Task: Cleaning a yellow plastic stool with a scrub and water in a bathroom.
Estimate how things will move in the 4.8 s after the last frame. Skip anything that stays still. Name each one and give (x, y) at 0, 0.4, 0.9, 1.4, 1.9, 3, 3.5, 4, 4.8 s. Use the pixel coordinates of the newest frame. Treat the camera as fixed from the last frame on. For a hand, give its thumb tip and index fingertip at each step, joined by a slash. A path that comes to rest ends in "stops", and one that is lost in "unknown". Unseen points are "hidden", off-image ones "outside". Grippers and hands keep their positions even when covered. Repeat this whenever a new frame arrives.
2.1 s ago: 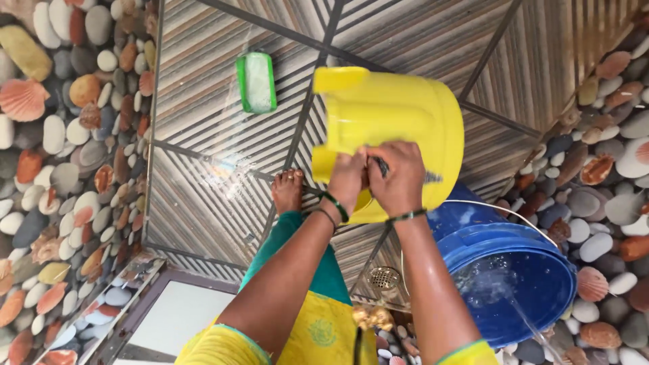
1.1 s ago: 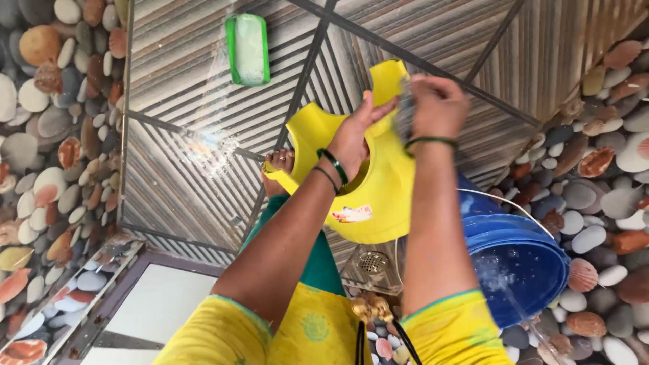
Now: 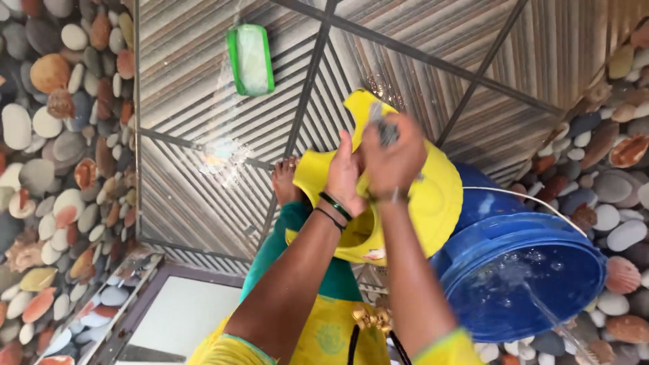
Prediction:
yellow plastic stool: (385, 193) (390, 189) (400, 183) (393, 187) (403, 147) (396, 172) (397, 178) (393, 177) (475, 123)
steel wool scrubber: (385, 130) (373, 120) (379, 146) (385, 168) (424, 127) (352, 176) (346, 181) (375, 169) (386, 92)
left hand: (342, 131)/(380, 135) (333, 135)/(378, 137) (339, 136)/(376, 143) (379, 155)/(384, 160) (366, 212)/(373, 196) (318, 115)/(360, 117) (310, 119)/(359, 122) (317, 135)/(354, 132) (387, 145)/(395, 135)
right hand: (370, 124)/(383, 118) (365, 121)/(375, 119) (368, 138)/(380, 138) (386, 159)/(391, 160) (409, 121)/(420, 118) (347, 166)/(353, 161) (343, 163)/(348, 164) (369, 161)/(375, 160) (517, 249)/(533, 239)

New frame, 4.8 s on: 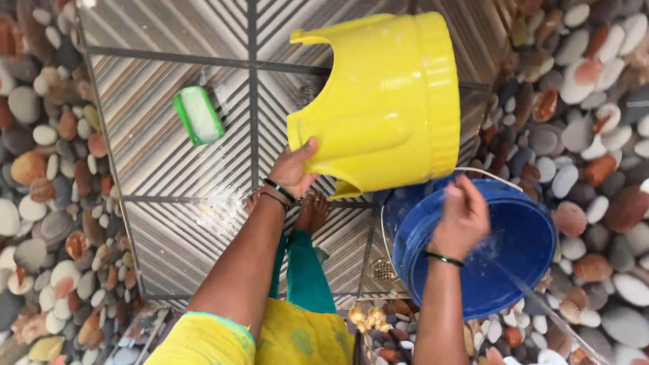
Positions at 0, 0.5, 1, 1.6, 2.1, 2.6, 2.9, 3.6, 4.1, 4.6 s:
yellow plastic stool: (377, 103) (427, 133) (433, 135) (416, 153) (411, 162) (401, 147) (386, 141) (441, 120) (488, 107) (458, 106)
left hand: (313, 141)/(323, 133) (395, 172)/(367, 135) (395, 174)/(396, 123) (437, 157)/(400, 113) (401, 151)/(394, 141) (392, 116)/(360, 122) (360, 71)/(344, 77) (474, 157)/(491, 112) (442, 149)/(431, 106) (462, 155)/(458, 153)
right hand: (453, 196)/(464, 184) (482, 250)/(466, 226) (497, 238)/(485, 226) (489, 246)/(479, 231) (492, 241)/(478, 225) (501, 251)/(488, 236) (476, 278)/(471, 271) (475, 279)/(470, 270) (472, 276)/(469, 270) (489, 267)/(483, 250)

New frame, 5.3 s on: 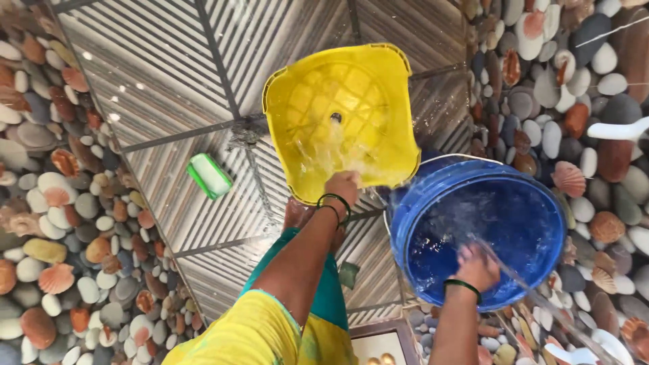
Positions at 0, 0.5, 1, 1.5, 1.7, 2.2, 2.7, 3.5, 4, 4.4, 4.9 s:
yellow plastic stool: (340, 120) (341, 125) (335, 132) (326, 130) (334, 133) (337, 129) (353, 123) (336, 142) (341, 136) (325, 145) (321, 152)
left hand: (354, 180)/(355, 179) (325, 162)/(327, 160) (344, 147)/(344, 143) (352, 140)/(352, 138) (349, 143)/(348, 137) (300, 200)/(297, 196) (327, 180)/(324, 183) (301, 223)/(302, 220) (309, 201)/(307, 201) (298, 187)/(298, 189) (360, 129)/(369, 100)
right hand: (483, 245)/(474, 234) (461, 232)/(453, 217) (467, 223)/(457, 208) (460, 195)/(450, 182) (491, 255)/(489, 249) (479, 244)/(473, 236) (362, 206)/(371, 177) (346, 225)/(341, 222) (334, 221)/(337, 215) (317, 225)/(323, 218) (360, 161)/(352, 159)

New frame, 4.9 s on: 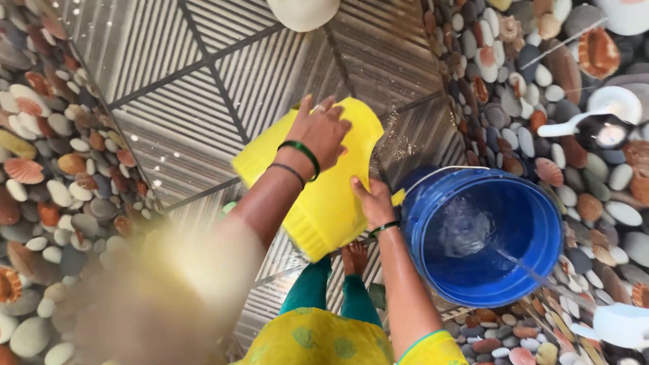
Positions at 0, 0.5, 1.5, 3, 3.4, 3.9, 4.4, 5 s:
yellow plastic stool: (314, 177) (313, 179) (350, 155) (352, 166) (345, 172) (339, 172) (343, 183) (337, 168)
left hand: (342, 153)/(345, 128) (359, 179)/(317, 133) (296, 186)/(276, 171) (314, 207)/(315, 212) (340, 197)/(345, 201) (369, 168)/(373, 163) (355, 172)/(358, 168) (320, 202)/(324, 201)
right hand: (350, 180)/(344, 181) (341, 190)/(341, 185) (446, 227)/(434, 218) (506, 252)/(497, 248) (480, 263)/(474, 257) (483, 252)/(479, 250) (488, 244)/(479, 236) (471, 234)/(464, 231)

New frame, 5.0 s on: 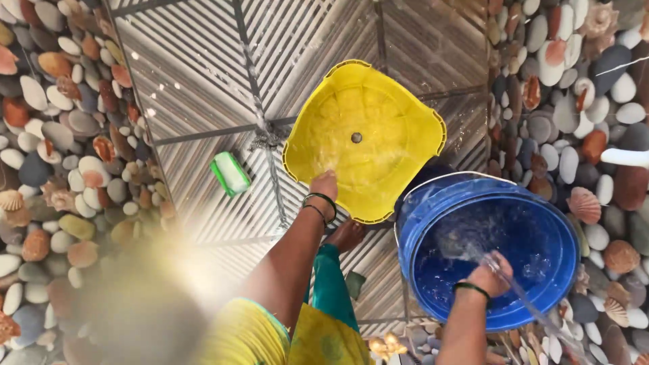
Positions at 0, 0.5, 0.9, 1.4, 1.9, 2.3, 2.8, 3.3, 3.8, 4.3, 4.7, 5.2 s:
yellow plastic stool: (361, 140) (354, 134) (362, 136) (357, 132) (362, 133) (362, 134) (383, 117) (358, 163) (336, 179) (337, 151) (352, 118) (398, 112)
left hand: (333, 172)/(337, 172) (350, 185)/(354, 182) (346, 190)/(346, 186) (361, 171)/(362, 168) (364, 165)/(363, 167) (356, 176)/(356, 174) (339, 207)/(355, 177) (368, 119)/(345, 129) (286, 119)/(282, 139) (265, 142)/(281, 156) (279, 167)/(298, 163) (352, 153)/(350, 165)
right hand: (492, 246)/(483, 240) (474, 239)/(471, 236) (486, 254)/(476, 241) (496, 255)/(477, 241) (485, 249)/(477, 237) (449, 218)/(431, 208) (391, 201)/(387, 202) (512, 221)/(513, 217) (469, 238)/(449, 231) (494, 266)/(492, 262) (459, 223)/(444, 212) (499, 225)/(484, 214)

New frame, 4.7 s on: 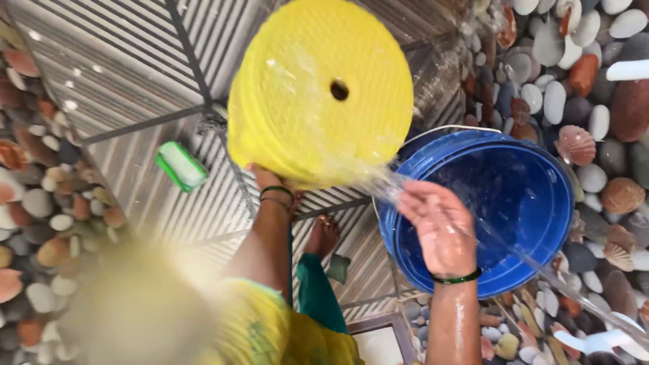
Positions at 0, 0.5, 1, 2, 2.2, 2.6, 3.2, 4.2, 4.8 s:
yellow plastic stool: (322, 96) (370, 84) stops
blue plastic bucket: (477, 211) (477, 211) (477, 211) (477, 211) (477, 211) (516, 234) (509, 225) (435, 219) (415, 70)
left hand: (250, 159)/(271, 152) (324, 136)/(325, 149) (346, 125)/(344, 119) (414, 194)/(412, 185) (404, 193)/(399, 186) (381, 182)/(377, 181) (434, 200)/(411, 189) (369, 173)/(368, 158) (334, 60)/(311, 16)
right hand: (444, 202)/(427, 191) (488, 196)/(471, 186) (477, 207)/(470, 198) (503, 213)/(498, 206) (455, 219)/(448, 213) (411, 239)/(427, 231) (481, 259)/(495, 267) (437, 284)/(435, 269) (448, 112)/(433, 126)

